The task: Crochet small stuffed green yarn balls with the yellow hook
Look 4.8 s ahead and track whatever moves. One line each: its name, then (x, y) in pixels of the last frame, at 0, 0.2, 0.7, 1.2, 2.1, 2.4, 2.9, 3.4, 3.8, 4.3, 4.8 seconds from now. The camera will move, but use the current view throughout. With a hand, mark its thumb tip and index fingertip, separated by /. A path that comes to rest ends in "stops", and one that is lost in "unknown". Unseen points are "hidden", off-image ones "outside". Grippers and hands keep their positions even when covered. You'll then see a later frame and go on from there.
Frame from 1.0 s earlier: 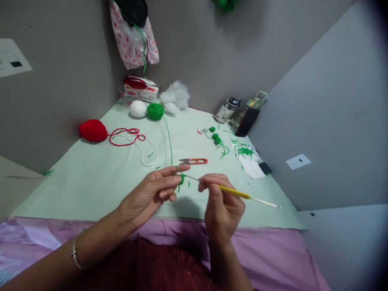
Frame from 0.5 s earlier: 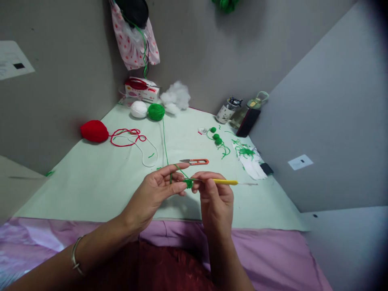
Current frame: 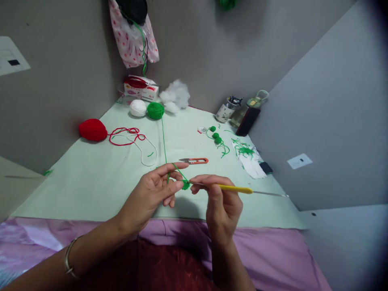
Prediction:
yellow-handled crochet hook: (233, 188) (229, 215) (230, 187) (230, 184) (233, 211) (212, 223) (203, 220) (223, 183) (234, 196) (232, 186) (212, 227)
right hand: (213, 184)/(203, 182) (202, 195)/(192, 190) (209, 181)/(201, 180) (210, 179)/(201, 178) (201, 196)/(190, 190) (195, 195)/(187, 187) (193, 192)/(187, 184) (208, 179)/(200, 178) (209, 189)/(199, 184) (218, 183)/(208, 183) (193, 199)/(185, 191)

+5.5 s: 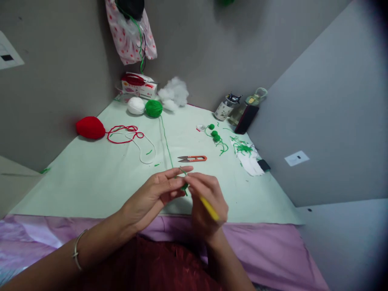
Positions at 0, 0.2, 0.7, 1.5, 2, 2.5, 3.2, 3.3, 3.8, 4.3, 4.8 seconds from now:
yellow-handled crochet hook: (209, 209) (224, 187) (226, 178) (222, 184) (224, 183) (203, 215) (219, 178) (219, 176) (219, 226) (232, 192) (227, 186)
right hand: (194, 187)/(188, 179) (204, 179)/(195, 177) (212, 177)/(201, 179) (202, 180)/(193, 178) (204, 179)/(195, 179) (190, 188)/(184, 180) (207, 175)/(198, 176) (209, 174)/(201, 176) (191, 198)/(184, 189) (210, 184)/(202, 181) (206, 180)/(198, 181)

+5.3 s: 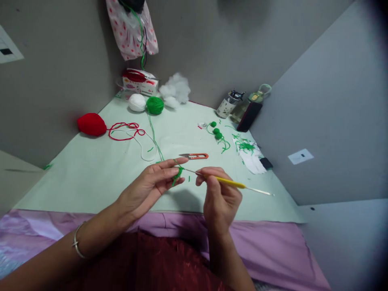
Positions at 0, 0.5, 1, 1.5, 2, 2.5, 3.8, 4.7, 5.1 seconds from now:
yellow-handled crochet hook: (228, 182) (221, 173) (234, 195) (191, 216) (227, 184) (218, 193) (231, 207) (196, 215) (220, 185)
small green crochet piece: (178, 173) (185, 180) (183, 180) (182, 177) (180, 178) (184, 181) (182, 181) (184, 178) (187, 181)
left hand: (186, 171)/(190, 161) (186, 177)/(189, 160) (185, 177)/(188, 159) (187, 177)/(186, 156) (184, 174)/(186, 156) (187, 177)/(188, 158) (184, 178)/(186, 162) (189, 176)/(191, 160) (191, 181)/(192, 161)
right hand: (204, 176)/(197, 173) (210, 172)/(202, 173) (208, 187)/(199, 182) (187, 190)/(178, 182) (206, 178)/(199, 176) (192, 185)/(185, 178) (200, 192)/(191, 187) (191, 188)/(185, 179) (201, 177)/(195, 174)

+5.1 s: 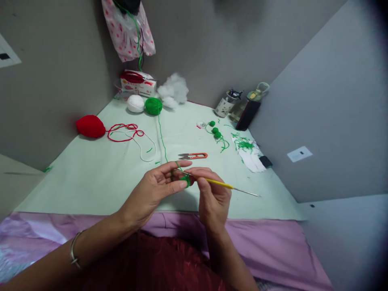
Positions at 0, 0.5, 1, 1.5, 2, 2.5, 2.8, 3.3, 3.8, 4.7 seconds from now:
yellow-handled crochet hook: (219, 184) (229, 182) (223, 200) (202, 212) (221, 178) (227, 204) (226, 200) (197, 214) (221, 181) (232, 196)
right hand: (200, 176)/(194, 174) (211, 178)/(201, 177) (199, 186)/(190, 180) (191, 188)/(186, 179) (207, 175)/(198, 173) (202, 190)/(192, 184) (197, 188)/(189, 180) (191, 188)/(186, 179) (203, 176)/(197, 173) (206, 188)/(197, 185)

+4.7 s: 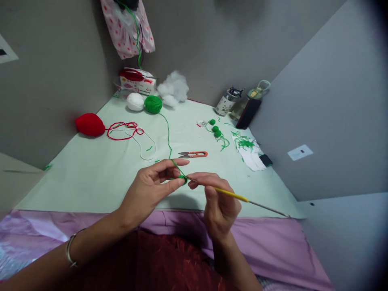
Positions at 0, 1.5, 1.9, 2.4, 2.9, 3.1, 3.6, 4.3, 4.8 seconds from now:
yellow-handled crochet hook: (231, 194) (229, 182) (221, 177) (225, 202) (222, 183) (223, 188) (216, 172) (218, 183) (225, 178)
small green crochet piece: (184, 179) (181, 178) (184, 181) (183, 180) (186, 182) (187, 177) (187, 185) (187, 172) (189, 174)
left hand: (188, 179)/(189, 163) (186, 176)/(190, 165) (187, 176)/(189, 162) (184, 180)/(187, 163) (188, 176)/(190, 159) (190, 176)/(190, 154) (193, 186)/(198, 163) (189, 167)/(186, 150) (193, 175)/(192, 153)
right hand: (206, 186)/(196, 184) (209, 178)/(201, 176) (210, 174)/(201, 175) (197, 191)/(186, 185) (206, 178)/(197, 177) (202, 179)/(195, 177) (212, 170)/(203, 175) (200, 175)/(193, 171) (204, 171)/(198, 168)

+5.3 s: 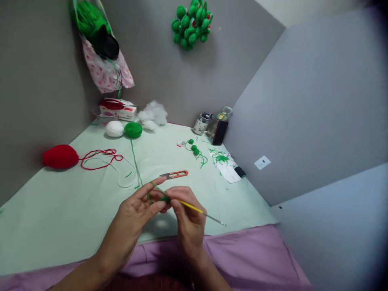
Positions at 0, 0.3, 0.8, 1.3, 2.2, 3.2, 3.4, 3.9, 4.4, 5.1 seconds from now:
yellow-handled crochet hook: (192, 207) (193, 211) (189, 219) (186, 219) (191, 207) (202, 194) (205, 203) (202, 216) (202, 201) (196, 202)
right hand: (174, 199)/(168, 195) (171, 202)/(169, 198) (169, 202)/(168, 199) (169, 204)/(168, 202) (170, 200)/(172, 199) (186, 194)/(176, 197) (183, 200)/(173, 201) (176, 207)/(165, 206) (181, 197)/(171, 199) (174, 197)/(168, 197)

